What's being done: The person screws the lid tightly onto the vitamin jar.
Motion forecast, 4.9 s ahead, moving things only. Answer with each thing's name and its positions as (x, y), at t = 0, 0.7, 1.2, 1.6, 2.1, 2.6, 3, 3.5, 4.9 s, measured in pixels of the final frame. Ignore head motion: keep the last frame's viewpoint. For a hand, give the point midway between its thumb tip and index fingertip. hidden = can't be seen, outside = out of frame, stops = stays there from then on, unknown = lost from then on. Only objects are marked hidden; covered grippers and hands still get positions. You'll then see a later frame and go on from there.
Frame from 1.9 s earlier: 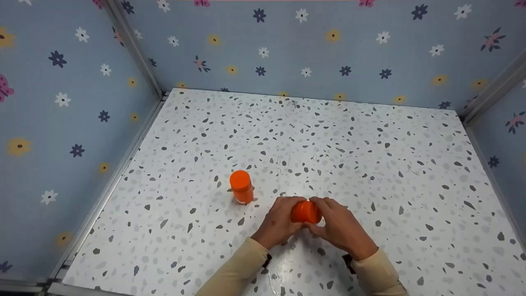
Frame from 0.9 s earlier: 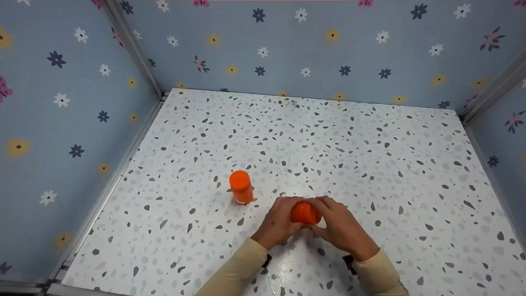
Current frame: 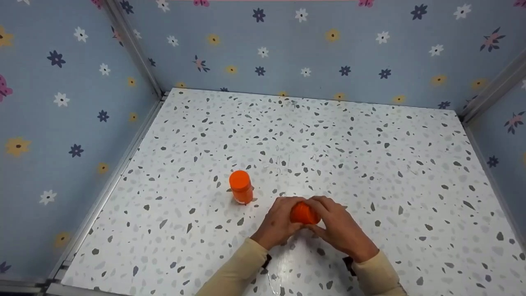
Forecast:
orange vitamin jar: (295, 214) (296, 214) (295, 214) (296, 214) (295, 214) (294, 212) (293, 207) (299, 204) (304, 196)
orange jar lid: (311, 214) (310, 213) (311, 214) (311, 213) (312, 213) (308, 210) (302, 201) (306, 195) (309, 186)
left hand: (300, 207) (302, 208) (301, 208) (301, 208) (301, 208) (298, 206) (297, 200) (300, 195) (302, 187)
right hand: (299, 211) (299, 210) (300, 210) (300, 211) (300, 210) (303, 208) (303, 203) (305, 196) (308, 187)

